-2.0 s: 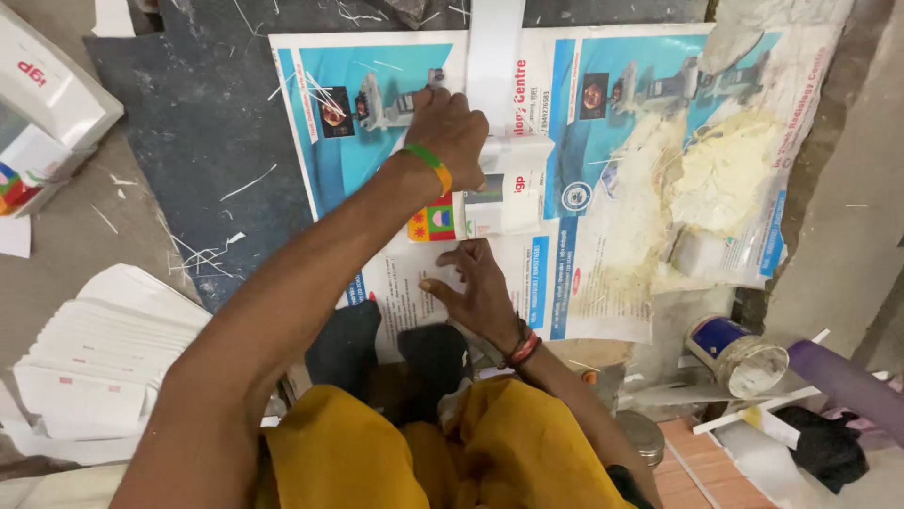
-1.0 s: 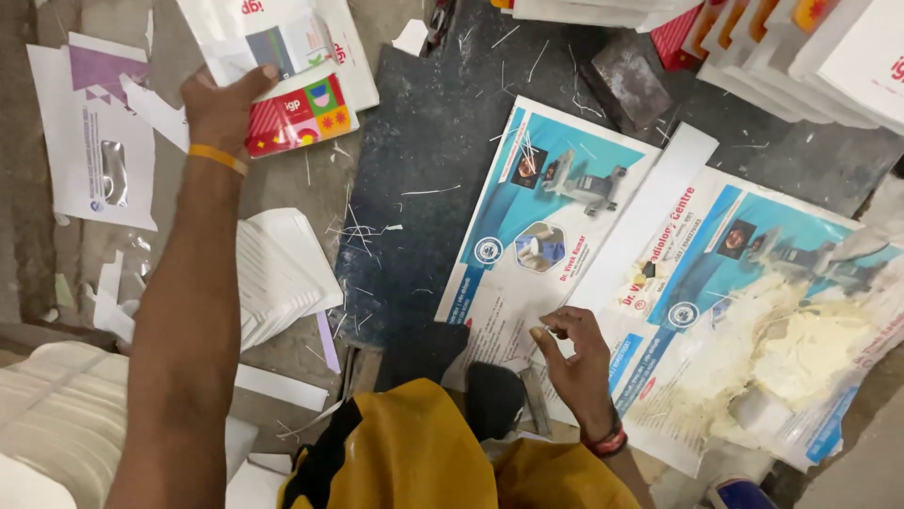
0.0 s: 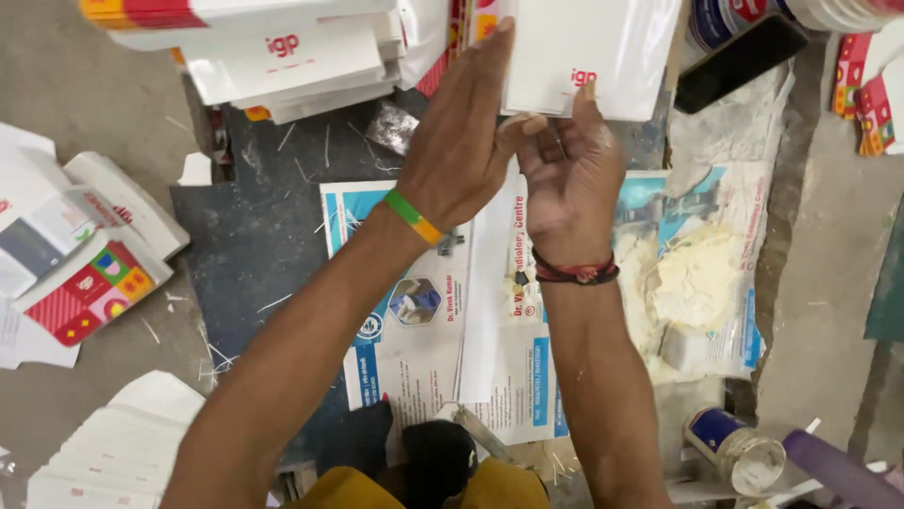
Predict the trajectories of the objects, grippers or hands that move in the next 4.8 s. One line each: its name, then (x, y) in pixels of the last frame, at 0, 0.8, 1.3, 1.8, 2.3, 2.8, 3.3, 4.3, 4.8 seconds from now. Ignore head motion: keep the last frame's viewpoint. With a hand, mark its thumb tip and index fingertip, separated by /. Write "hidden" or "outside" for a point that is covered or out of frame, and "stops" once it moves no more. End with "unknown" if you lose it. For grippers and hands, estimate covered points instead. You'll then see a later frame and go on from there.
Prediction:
stack of igp printed envelopes: (582, 54) (423, 308) (420, 312) (493, 298) (489, 287) (481, 288) (481, 279) (482, 286) (481, 287)
white paper strip: hidden hidden hidden (498, 200) (498, 200) (492, 183) (497, 253) (483, 265) (481, 322)
left hand: (544, 124)/(499, 27) (363, 326)/(359, 281) (379, 335)/(348, 287) (444, 315)/(438, 298) (479, 348)/(491, 286) (468, 332)/(478, 283) (473, 340)/(476, 287) (475, 326)/(477, 294) (469, 320)/(479, 294)
right hand: (596, 89)/(578, 90) (448, 324)/(492, 264) (432, 318)/(456, 270) (522, 330)/(570, 283) (520, 316)/(564, 270) (491, 224)/(493, 176) (512, 278)/(542, 244) (567, 366)/(574, 348) (492, 336)/(486, 335)

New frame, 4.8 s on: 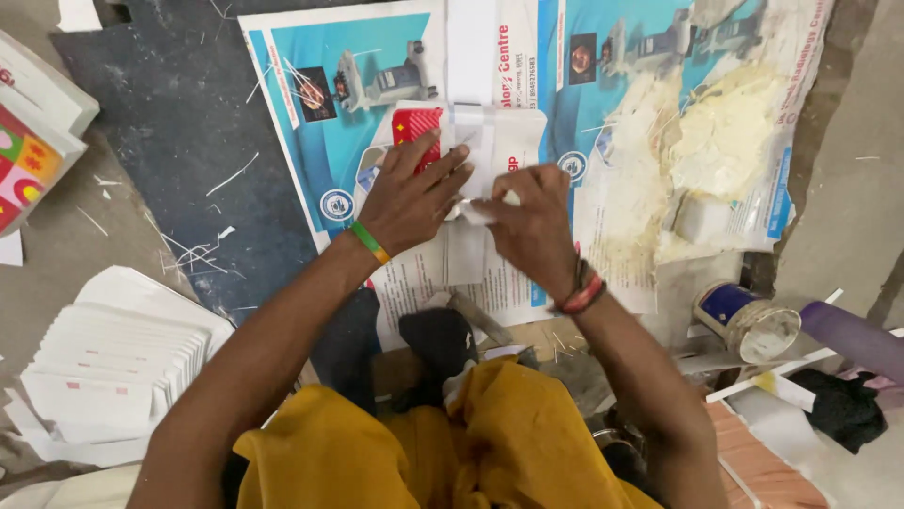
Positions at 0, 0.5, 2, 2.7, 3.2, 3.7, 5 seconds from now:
stack of igp printed envelopes: (469, 158) (443, 175) outside outside outside outside outside
stack of igp printed envelopes: hidden hidden outside outside outside (429, 181) (359, 197)
white paper strip: (469, 198) (475, 156) outside outside outside outside outside
left hand: (456, 197)/(464, 165) (473, 209)/(484, 144) outside outside outside (204, 240)/(222, 138) (310, 227)/(306, 195)
right hand: (481, 212)/(472, 210) (483, 205)/(488, 192) (408, 274)/(410, 256) outside outside (502, 160)/(531, 74) (417, 200)/(442, 133)

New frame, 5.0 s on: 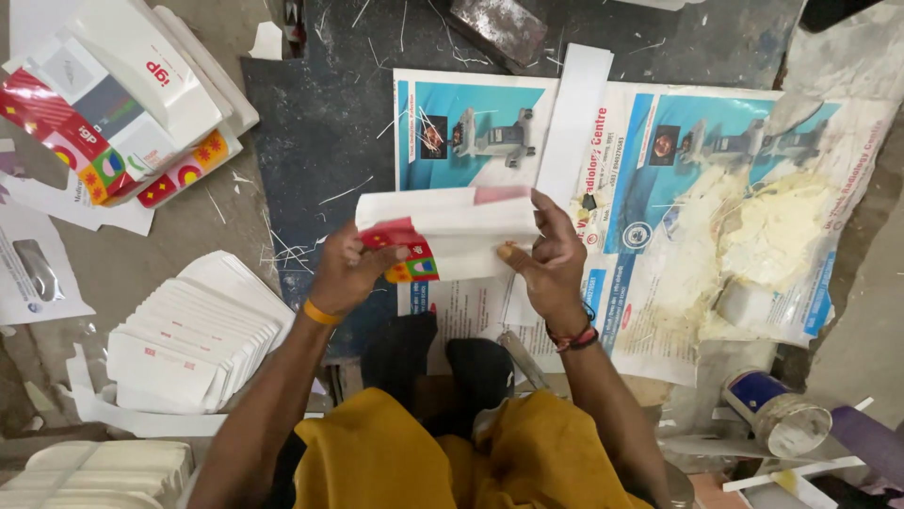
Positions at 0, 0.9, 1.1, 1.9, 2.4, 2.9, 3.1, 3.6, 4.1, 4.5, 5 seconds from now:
stack of igp printed envelopes: (449, 235) (544, 239) (559, 222) (556, 207) (550, 211) (542, 206) (555, 203) stops
white paper strip: hidden (581, 117) (581, 117) (581, 117) (578, 102) (562, 177) (553, 198) (553, 184) (557, 179) (549, 184) (549, 218)
left hand: (403, 253)/(402, 224) (487, 244)/(480, 214) (509, 227)/(500, 196) (535, 269)/(550, 208) (529, 250)/(542, 208) (524, 257)/(540, 205) (532, 263)/(545, 200) (532, 257)/(547, 215) (540, 271)/(547, 217) (535, 236)/(544, 216) (534, 254)/(545, 196)
right hand: (502, 247)/(536, 194) (566, 261)/(629, 210) (583, 245)/(643, 204) (563, 274)/(582, 184) (569, 139)/(603, 67) (570, 192)/(611, 135) (566, 233)/(563, 216) (672, 232)/(709, 210) (648, 279)/(683, 265) (551, 315)/(537, 286) (563, 228)/(562, 223)

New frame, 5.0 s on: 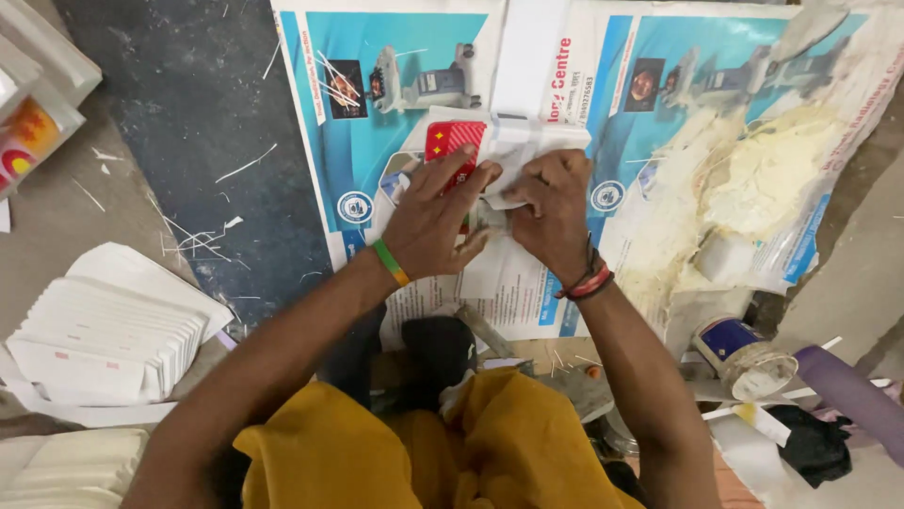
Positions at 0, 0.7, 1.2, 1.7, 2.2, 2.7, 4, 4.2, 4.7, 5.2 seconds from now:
stack of igp printed envelopes: (504, 173) (497, 217) (107, 186) outside outside outside outside stops
stack of igp printed envelopes: hidden hidden hidden hidden outside outside (394, 225) (386, 225) (437, 225) (477, 193)
white paper strip: (501, 184) (338, 200) (121, 222) outside outside outside outside outside outside hidden
left hand: (483, 233)/(489, 166) (476, 208)/(483, 182) (84, 248)/(54, 189) outside outside outside (308, 253)/(276, 192) (317, 248)/(274, 190) (359, 259)/(345, 224) (462, 269)/(475, 202)
right hand: (515, 200)/(511, 197) (439, 280)/(454, 259) (435, 299)/(443, 286) (397, 279)/(403, 268) (458, 227)/(472, 200) outside (407, 257)/(451, 186) (428, 244)/(454, 179) (482, 249)/(536, 192) (519, 223)/(579, 173)

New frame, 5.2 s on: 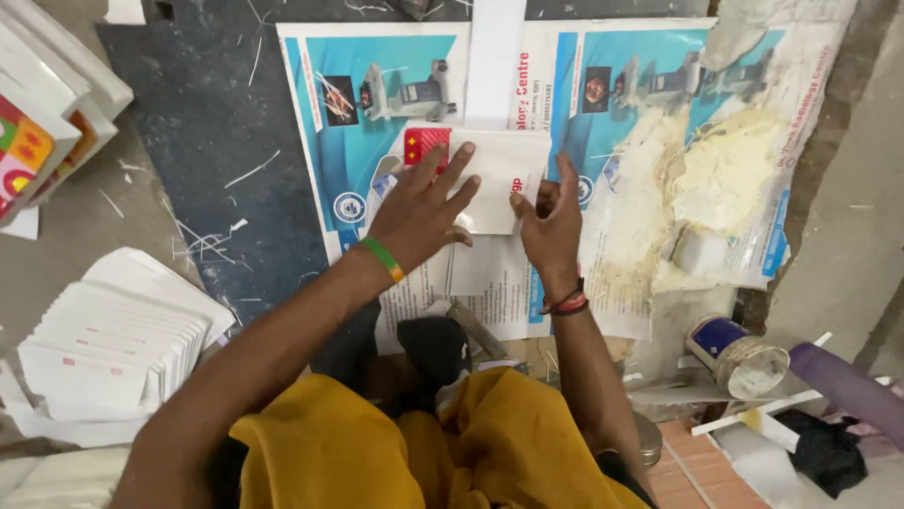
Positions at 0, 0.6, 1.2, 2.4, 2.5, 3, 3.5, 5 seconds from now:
stack of igp printed envelopes: (477, 180) (473, 178) (476, 179) (477, 173) (479, 165) (482, 172) (458, 227) outside
white paper strip: (494, 68) (500, 91) (484, 162) (478, 197) (482, 180) (484, 178) hidden outside
left hand: (467, 247)/(476, 181) (465, 241)/(478, 181) (468, 240)/(474, 184) (451, 213)/(475, 167) (455, 217)/(473, 160) (472, 174)/(478, 119) (449, 228)/(450, 215) outside
right hand: (517, 202)/(567, 153) (499, 131)/(525, 81) (513, 208)/(537, 171) (489, 209)/(479, 206) (485, 200)/(480, 196) (440, 265)/(452, 247) (423, 289)/(432, 267) unknown

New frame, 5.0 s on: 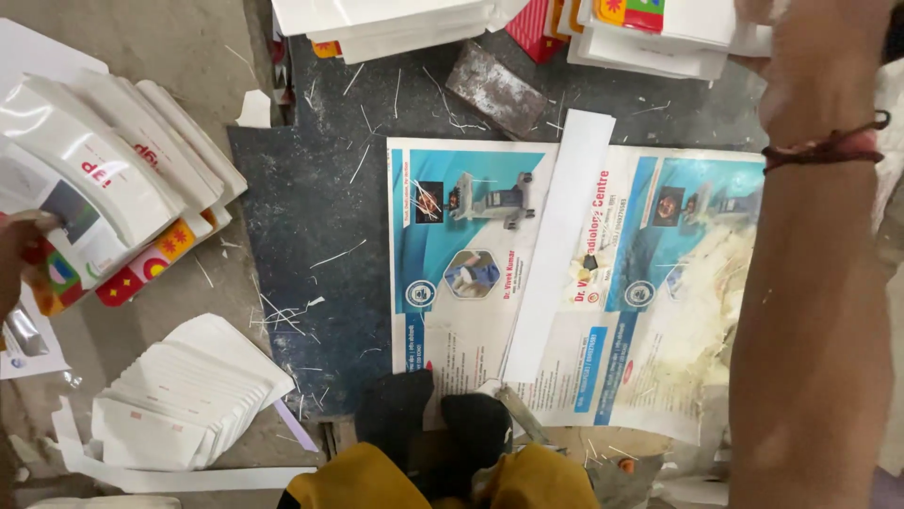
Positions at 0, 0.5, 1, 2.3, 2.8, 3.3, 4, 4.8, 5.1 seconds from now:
stack of igp printed envelopes: (68, 198) (48, 189) (6, 239) hidden hidden hidden hidden hidden hidden
stack of igp printed envelopes: hidden (762, 143) (483, 315) (553, 271) (552, 275) (555, 270) (564, 273) (562, 266) (564, 274)
white paper strip: (68, 209) (44, 195) (2, 235) hidden hidden hidden hidden hidden hidden
white paper strip: hidden hidden (589, 185) (589, 185) (596, 202) (570, 271) (573, 266) (571, 266) (567, 281)
left hand: (53, 217)/(71, 228) (9, 269)/(36, 246) (397, 322)/(430, 283) (534, 329)/(560, 272) (528, 333)/(553, 277) (537, 326)/(555, 279) (549, 322)/(550, 289) (544, 310)/(559, 270) (553, 265)/(568, 215)

